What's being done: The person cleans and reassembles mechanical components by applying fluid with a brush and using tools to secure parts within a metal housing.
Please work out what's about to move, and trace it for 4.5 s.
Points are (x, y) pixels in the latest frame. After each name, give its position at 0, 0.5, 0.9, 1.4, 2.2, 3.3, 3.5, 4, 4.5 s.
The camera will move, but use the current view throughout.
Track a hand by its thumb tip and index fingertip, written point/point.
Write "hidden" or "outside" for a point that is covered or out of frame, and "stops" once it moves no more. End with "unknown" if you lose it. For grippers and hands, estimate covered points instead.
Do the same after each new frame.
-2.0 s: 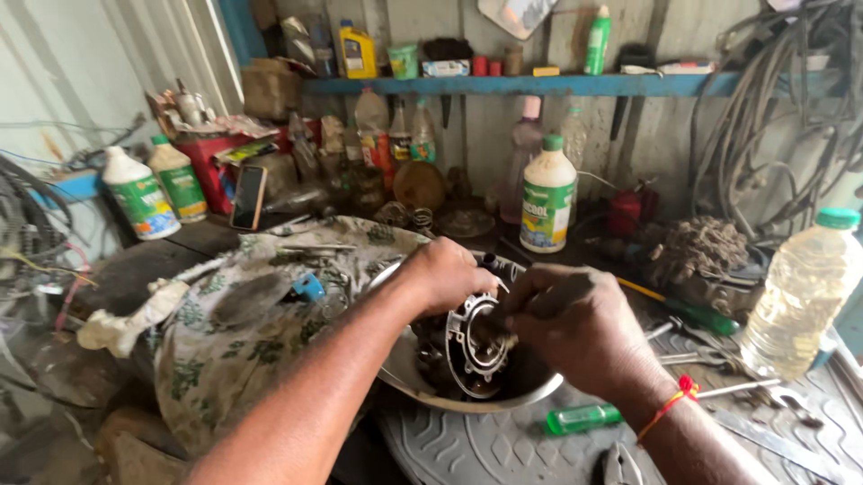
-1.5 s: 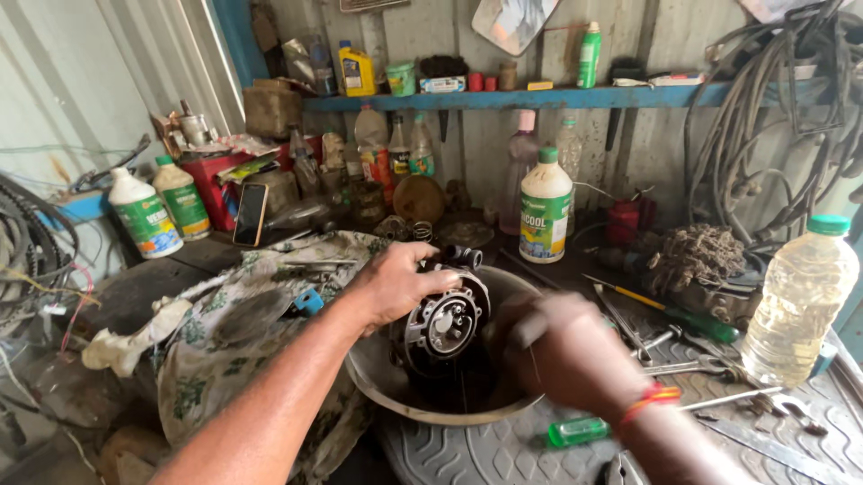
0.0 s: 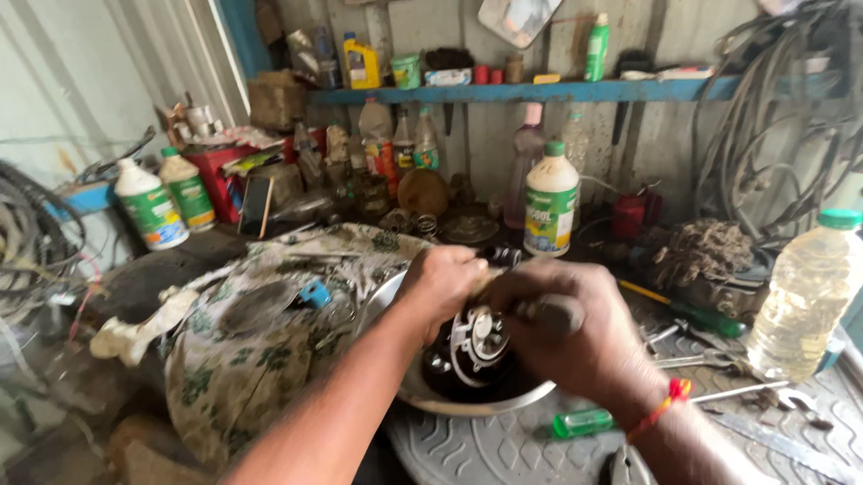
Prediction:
round metal housing: (475, 339) (468, 339) (468, 338) (469, 321) (447, 324) (451, 320) (447, 321) (479, 311) (487, 309)
dark-handled paintbrush: (537, 311) (500, 374) (495, 374) (544, 285) (548, 296) (541, 269) (529, 269) (540, 254) (551, 260)
left hand: (486, 262)/(487, 274) (480, 267)/(475, 283) (476, 268)/(467, 287) (472, 255)/(474, 272) (469, 285)/(449, 273) (452, 298)/(442, 262) (448, 304)/(440, 263) (476, 314)/(448, 253) (471, 328)/(475, 267)
right hand: (506, 326)/(500, 312) (489, 370)/(470, 351) (478, 369)/(473, 350) (523, 307)/(521, 295) (535, 312)/(532, 296) (528, 284)/(540, 264) (518, 288)/(527, 271) (528, 270)/(528, 252) (528, 270)/(532, 255)

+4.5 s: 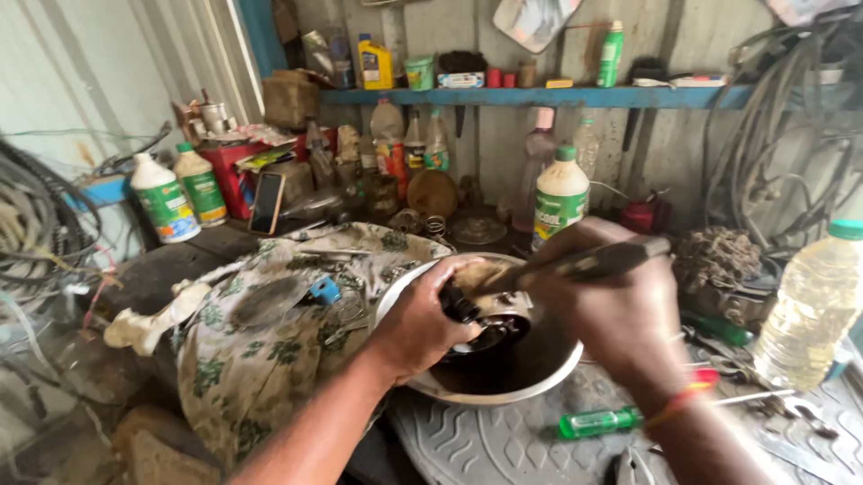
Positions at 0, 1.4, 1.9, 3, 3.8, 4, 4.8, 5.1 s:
round metal housing: (492, 317) (482, 302) (473, 320) (482, 328) (475, 327) (466, 294) (459, 308) (456, 310)
dark-handled paintbrush: (560, 269) (524, 328) (506, 342) (582, 276) (577, 281) (567, 295) (485, 319) (513, 309)
left hand: (476, 335)/(482, 274) (493, 327)/(480, 272) (455, 318)/(460, 271) (478, 322)/(459, 272) (473, 305)/(453, 269) (445, 278)/(429, 256) (447, 269)/(432, 262) (444, 262)/(427, 259)
right hand: (536, 279)/(540, 264) (506, 349)/(504, 326) (485, 367)/(485, 348) (570, 283)/(574, 270) (568, 292)/(575, 280) (554, 304)/(562, 288) (485, 333)/(478, 317) (500, 322)/(501, 305)

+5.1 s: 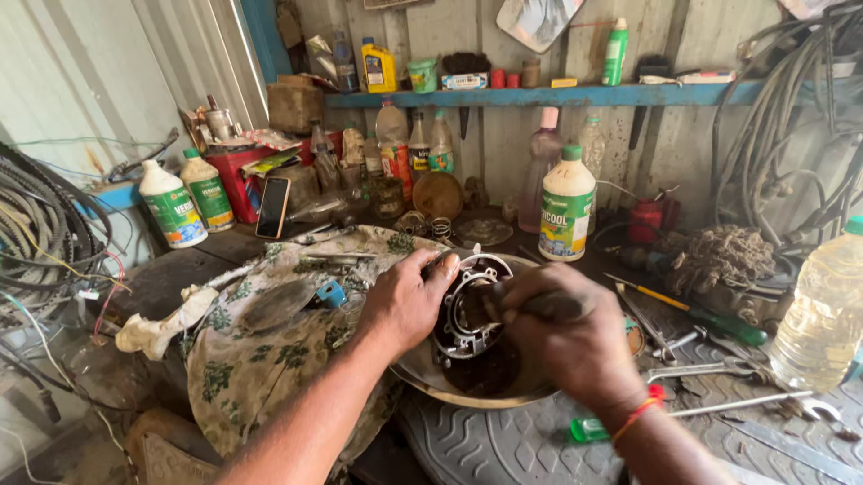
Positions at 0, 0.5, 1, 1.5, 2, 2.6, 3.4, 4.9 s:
round metal housing: (469, 307) (473, 314) (474, 266) (476, 272) (512, 274) (614, 266) (666, 382) (678, 370)
dark-handled paintbrush: (529, 306) (539, 293) (573, 320) (538, 346) (508, 368) (517, 367) stops
short flat metal blade: (715, 469) (715, 469) (715, 469) (715, 469) (715, 469) (715, 469) (715, 469) (730, 479)
left hand: (457, 259)/(439, 256) (458, 262)/(450, 256) (468, 252)/(440, 225) (460, 257)/(438, 227) (503, 302)/(478, 241) (550, 209)/(548, 244) (676, 302)/(649, 327) (720, 315)/(667, 297)
right hand: (515, 320)/(516, 302) (530, 316)/(525, 301) (564, 338)/(560, 323) (585, 379)/(552, 345) (533, 389)/(513, 367) outside outside outside

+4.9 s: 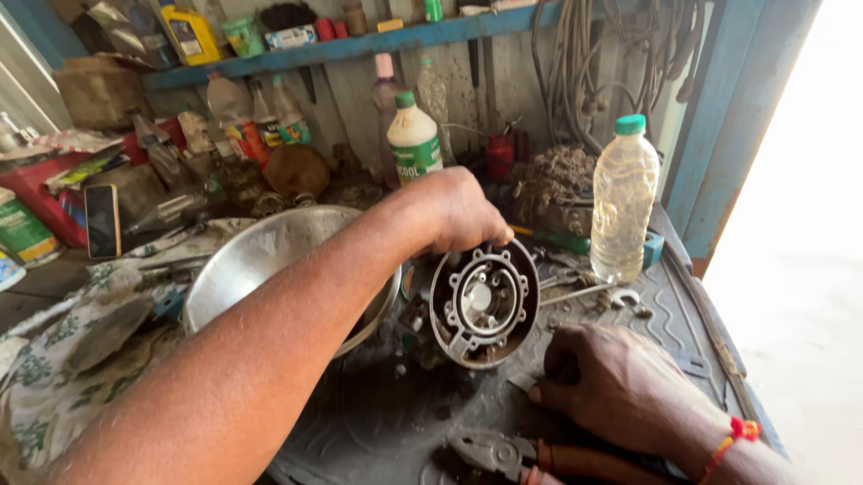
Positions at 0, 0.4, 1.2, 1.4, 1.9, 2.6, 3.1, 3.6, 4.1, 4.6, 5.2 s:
round metal housing: (481, 300) (488, 304) (491, 312) (491, 311) (502, 322) (509, 343) (510, 342) (509, 334) (501, 325) (491, 315) (493, 320)
short flat metal blade: (523, 384) (525, 352) (529, 267) (530, 281) hidden hidden hidden (518, 370) (550, 352) (767, 374) (799, 453)
left hand: (503, 242)/(467, 236) (512, 245)/(474, 238) (511, 246)/(486, 236) (508, 247)/(487, 235) (529, 245)/(509, 226) (544, 266)/(527, 245) (543, 274)/(522, 253) (539, 260)/(522, 241) (522, 256)/(498, 243) (523, 250)/(476, 251) (538, 260)/(494, 249)
right hand: (544, 397)/(566, 381) (540, 408)/(547, 389) (540, 285)/(553, 277) (546, 287)/(560, 281) (545, 289)/(560, 289) (539, 356)/(545, 362) (539, 365)/(554, 370) (525, 370)/(533, 376) (575, 353)/(573, 356) (752, 362)/(737, 353) (788, 456)/(799, 449)

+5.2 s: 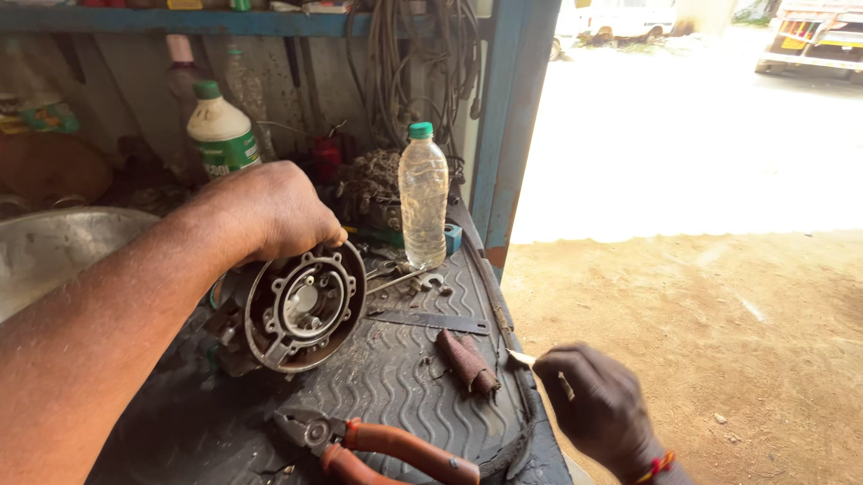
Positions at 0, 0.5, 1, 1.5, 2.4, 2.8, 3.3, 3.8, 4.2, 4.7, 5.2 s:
round metal housing: (302, 304) (288, 299) (298, 309) (306, 305) (310, 309) (306, 311) (307, 314) (295, 286) (311, 269) (290, 276) (273, 280)
short flat metal blade: (537, 366) (602, 392) (364, 282) hidden hidden hidden (331, 344) (359, 310) (373, 290) (362, 288) (350, 281)
left hand: (341, 241)/(300, 234) (331, 232)/(305, 231) (290, 232)/(279, 226) (310, 226)/(298, 215) (319, 232)/(307, 218) (323, 232)/(306, 216) (314, 236)/(301, 226) (289, 239)/(266, 230) (274, 292)/(245, 229) (271, 295)/(222, 228) (259, 313)/(241, 254)
right hand: (537, 372)/(541, 365) (596, 386)/(595, 374) (390, 283)/(392, 277) (355, 274)/(372, 273) (338, 328)/(349, 322) (332, 342)/(344, 350) (346, 335)/(348, 345) (373, 299)/(368, 308) (383, 289)/(387, 295) (367, 283)/(376, 288) (358, 282)/(365, 272)

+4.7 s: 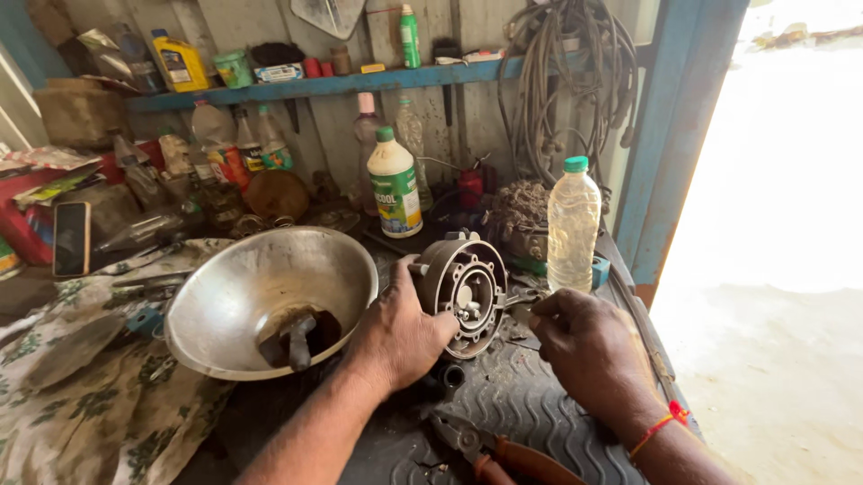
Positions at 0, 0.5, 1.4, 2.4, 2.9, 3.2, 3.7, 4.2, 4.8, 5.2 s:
short flat metal blade: (522, 315) (510, 307) hidden (489, 339) (494, 339) (546, 336) (707, 397) (736, 455) (743, 427) (746, 434)
left hand: (447, 310)/(411, 251) (441, 325)/(428, 273) (458, 329)/(437, 269) (462, 329)/(442, 275) (459, 318)/(446, 275) (446, 309)/(444, 270) (442, 306)/(441, 286) (445, 307)/(444, 289) stops
right hand: (529, 311)/(534, 316) (520, 309)/(524, 301) (497, 327)/(504, 320) (495, 336)/(491, 343) (512, 333)/(502, 344) (574, 326)/(560, 332) (720, 414)/(730, 407) (744, 455)/(744, 469) (757, 436)/(756, 426) (766, 446)/(764, 437)

